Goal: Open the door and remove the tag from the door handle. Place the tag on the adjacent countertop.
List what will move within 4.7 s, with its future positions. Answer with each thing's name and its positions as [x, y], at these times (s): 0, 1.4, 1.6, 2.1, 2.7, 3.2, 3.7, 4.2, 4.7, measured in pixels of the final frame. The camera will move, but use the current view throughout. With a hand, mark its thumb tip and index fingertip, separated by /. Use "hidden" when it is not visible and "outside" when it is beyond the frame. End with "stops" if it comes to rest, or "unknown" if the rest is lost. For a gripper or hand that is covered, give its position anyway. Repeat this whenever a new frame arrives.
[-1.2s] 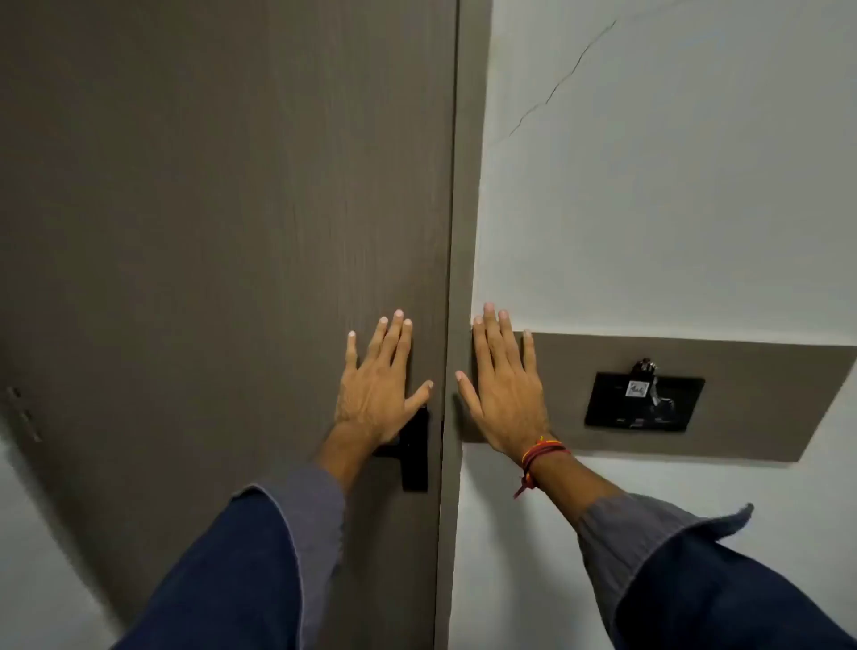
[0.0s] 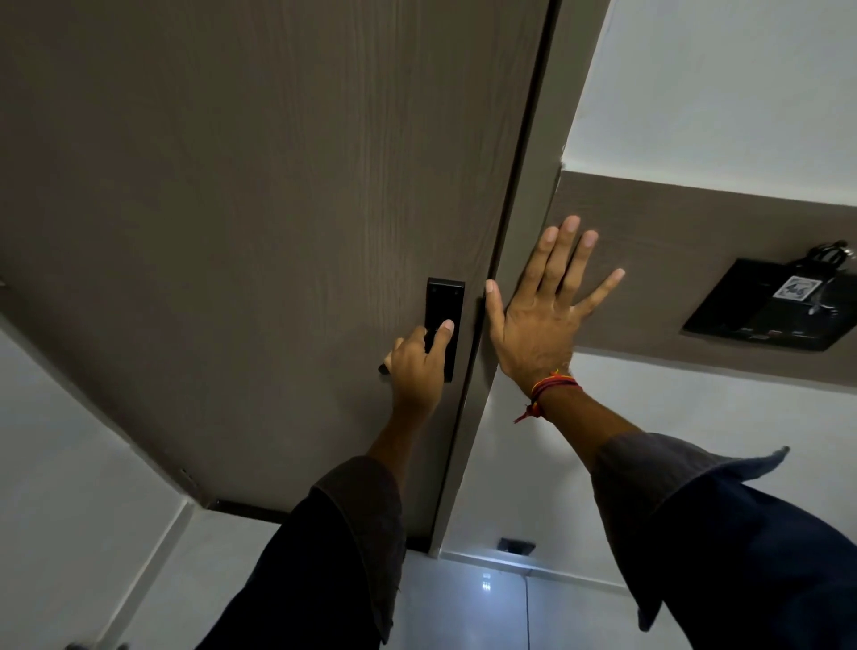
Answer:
brown wooden door with black handle: [295, 241] [315, 320] [321, 332] [314, 394] [349, 482] [304, 515] [304, 515] [304, 515] hidden
white do-not-disturb tag: hidden [549, 453] [549, 453] [549, 453] [437, 530] [368, 436] [520, 346] [820, 445] outside
left hand: [443, 325]/[436, 356] [414, 428]/[360, 390] [406, 451]/[351, 411] [394, 526]/[317, 478] [398, 580]/[294, 538] [392, 591]/[259, 534] [592, 456]/[520, 381] [812, 451]/[805, 440] outside
right hand: [491, 271]/[564, 232] [512, 335]/[543, 262] [513, 350]/[538, 274] [464, 409]/[462, 324] [414, 432]/[401, 431] [347, 381]/[355, 387] [507, 307]/[530, 322] [820, 437]/[845, 410] outside

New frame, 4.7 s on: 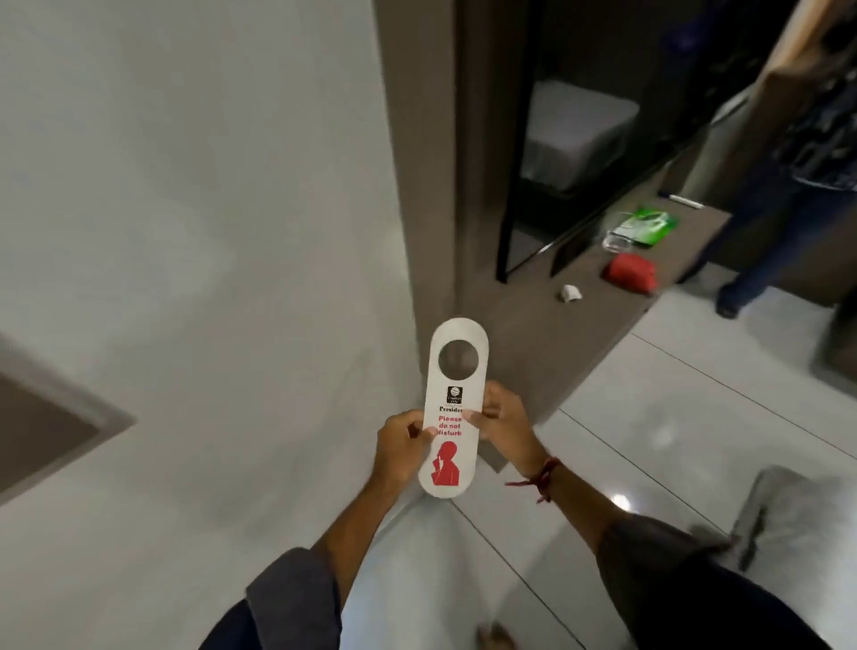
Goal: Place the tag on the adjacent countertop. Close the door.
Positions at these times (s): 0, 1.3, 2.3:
white do-not-disturb tag: [454, 407] [490, 381] hidden
left hand: [436, 428]/[436, 424] [292, 453]/[252, 443] unknown
right hand: [466, 415]/[469, 399] [291, 460]/[283, 446] unknown

